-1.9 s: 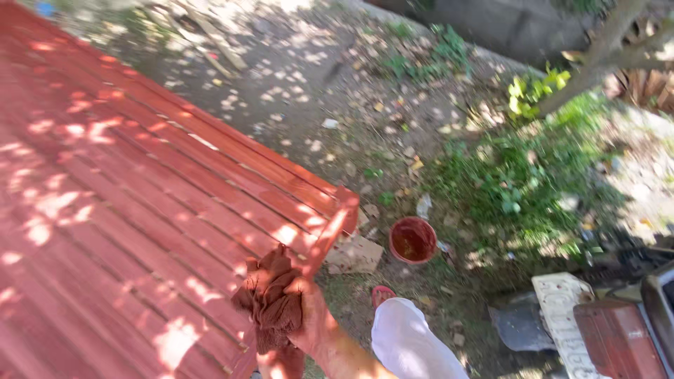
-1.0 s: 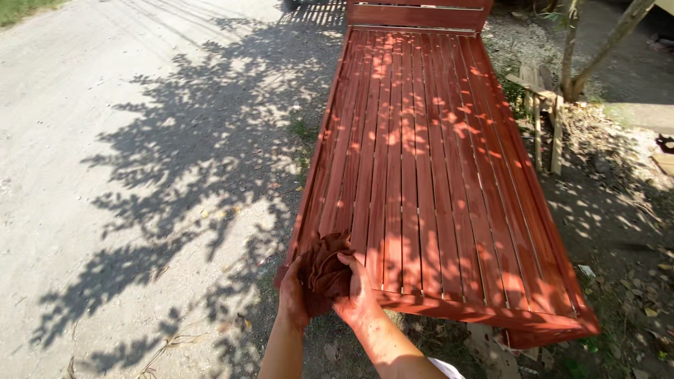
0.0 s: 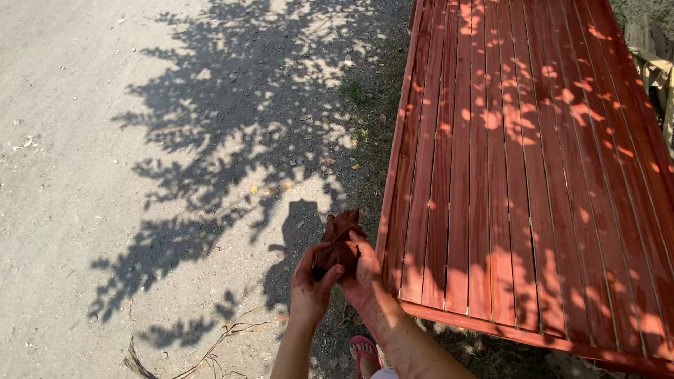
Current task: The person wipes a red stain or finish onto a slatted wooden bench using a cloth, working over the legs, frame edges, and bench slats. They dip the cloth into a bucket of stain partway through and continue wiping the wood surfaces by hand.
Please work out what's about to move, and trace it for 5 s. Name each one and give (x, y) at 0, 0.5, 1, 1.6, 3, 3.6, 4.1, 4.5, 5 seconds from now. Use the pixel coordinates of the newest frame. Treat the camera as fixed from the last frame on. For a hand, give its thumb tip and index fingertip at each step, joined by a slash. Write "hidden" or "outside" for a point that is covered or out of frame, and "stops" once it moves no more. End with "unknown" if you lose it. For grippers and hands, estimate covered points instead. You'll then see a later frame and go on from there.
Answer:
reddish-brown stained cloth: (338, 244) (276, 242) (294, 233) (352, 249) (321, 355) (343, 306) (366, 342) (374, 344) (384, 352)
left hand: (344, 267)/(328, 245) (262, 226)/(260, 223) (298, 218)/(290, 224) (353, 235)/(363, 224) (331, 315)/(335, 313) (329, 319)/(343, 317) (370, 353)/(381, 352) (361, 350)/(375, 351) (377, 353)/(383, 353)
right hand: (351, 226)/(330, 222) (297, 209)/(286, 206) (323, 215)/(327, 215) (397, 248)/(374, 224) (331, 370)/(337, 374) (349, 322)/(355, 309) (371, 366)/(371, 369) (381, 371)/(395, 371) (345, 351)/(351, 345)

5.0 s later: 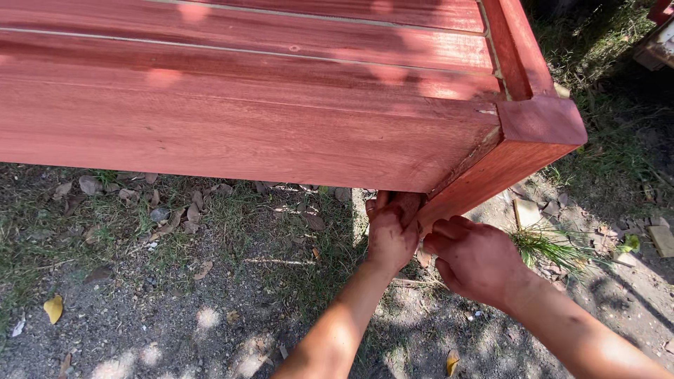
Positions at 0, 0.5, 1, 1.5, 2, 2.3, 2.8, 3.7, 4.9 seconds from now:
reddish-brown stained cloth: (402, 206) (411, 212) (398, 233) (418, 212) (384, 255) (381, 252) (358, 239) (354, 236) (407, 203)
left hand: (406, 219)/(406, 207) (417, 231)/(415, 209) (394, 228)/(396, 207) (418, 227)/(411, 202) (385, 243)/(383, 229) (385, 240)/(375, 233) (366, 227)/(360, 233) (363, 224)/(354, 219) (422, 217)/(418, 205)
right hand: (443, 259)/(428, 249) (465, 239)/(454, 245) (451, 223)/(435, 224) (484, 203)/(466, 210) (467, 226)/(454, 236) (463, 250)/(450, 255) (452, 238)/(436, 240) (458, 245)/(448, 251) (414, 273)/(414, 272)

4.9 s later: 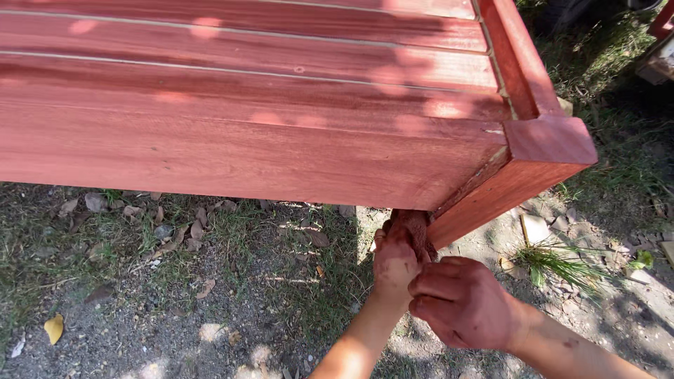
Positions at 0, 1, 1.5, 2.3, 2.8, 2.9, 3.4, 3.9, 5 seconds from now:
reddish-brown stained cloth: (411, 230) (576, 131) (202, 137) (307, 159) (234, 172) (339, 187) (185, 173) (413, 199) (78, 149)
left hand: (426, 244)/(422, 231) (615, 62)/(599, 101) outside (36, 79)/(27, 36) (68, 114)/(27, 39) (115, 151)/(90, 80) (91, 184)/(34, 113) (155, 168)/(120, 98) outside
right hand: (419, 310)/(419, 310) (520, 176)/(618, 47) (191, 173)/(180, 90) (288, 188)/(265, 156) (228, 206)/(191, 183) (344, 236)/(312, 202) (146, 201)/(116, 181) (408, 238)/(387, 215) (79, 205)/(5, 146)

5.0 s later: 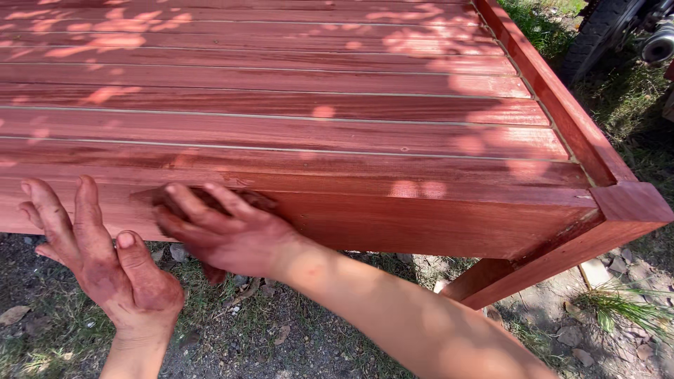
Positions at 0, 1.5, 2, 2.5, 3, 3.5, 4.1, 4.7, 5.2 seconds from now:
reddish-brown stained cloth: (205, 216) (295, 223) (243, 219) outside (286, 201) outside (57, 222) (204, 228) (51, 219)
left hand: (127, 231)/(93, 182) (230, 376)/(183, 335) (162, 378)/outside (5, 336)/outside (20, 338)/outside (16, 329)/outside (69, 275)/(32, 303) (58, 280)/(22, 308) outside
right hand: (201, 261)/(161, 217) (331, 267)/(279, 224) (276, 250)/(223, 224) outside (300, 236)/(284, 239) (17, 194)/(33, 199) (62, 245)/(65, 248) (234, 262)/(209, 258) (77, 259)/(72, 254)

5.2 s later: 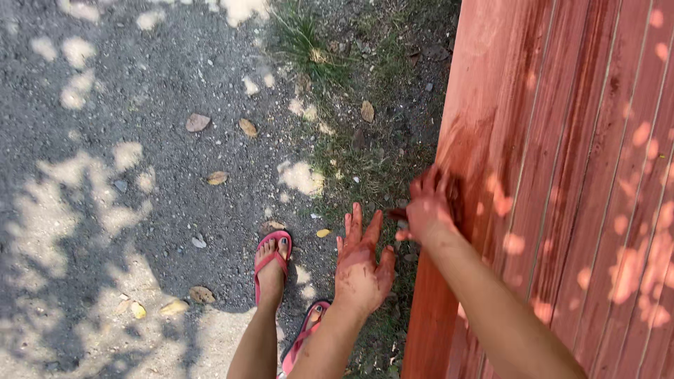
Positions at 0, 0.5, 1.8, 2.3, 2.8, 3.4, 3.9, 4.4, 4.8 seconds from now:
reddish-brown stained cloth: (440, 200) (463, 108) (445, 324) (468, 178) (442, 225) (433, 249) (462, 95) (471, 62) (478, 67)
left hand: (386, 251)/(376, 211) (376, 214)/(370, 183) (404, 202)/(397, 167) (404, 212)/(399, 179) (398, 197)/(389, 165) (400, 202)/(392, 173) (419, 106)/(406, 79) (399, 71)/(387, 54) (413, 43)/(407, 28)
right hand: (401, 243)/(408, 211) (446, 132)/(449, 112) (421, 341)/(417, 321) (435, 206)/(437, 190) (413, 239)/(416, 215) (406, 258)/(402, 229) (425, 114)/(435, 93) (432, 92)/(440, 71) (442, 100)/(456, 84)

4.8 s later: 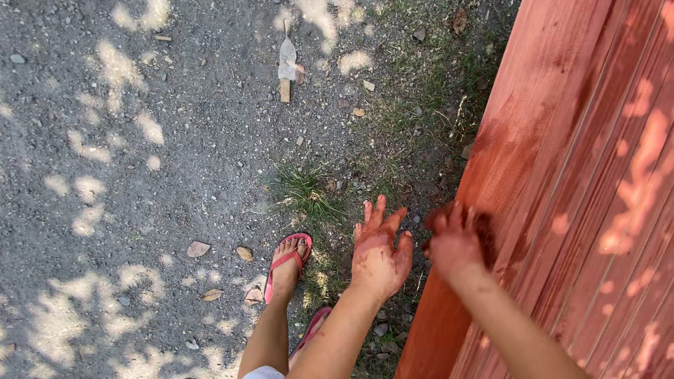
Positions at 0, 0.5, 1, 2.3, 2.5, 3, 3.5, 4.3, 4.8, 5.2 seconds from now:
reddish-brown stained cloth: (465, 232) (516, 125) (440, 330) (557, 55) (489, 186) outside outside outside outside (430, 304)
left hand: (404, 237)/(402, 210) (418, 212)/(412, 187) (418, 219)/(416, 191) (431, 211)/(425, 172) (419, 230)/(421, 195) (384, 372)/(408, 346) outside outside outside (357, 305)/(373, 271)
right hand: (428, 257)/(444, 238) (486, 125)/(489, 106) (408, 334)/(411, 316) (513, 67)/(576, 2) (452, 193)/(497, 154) outside/(379, 371) outside outside outside (411, 298)/(449, 298)

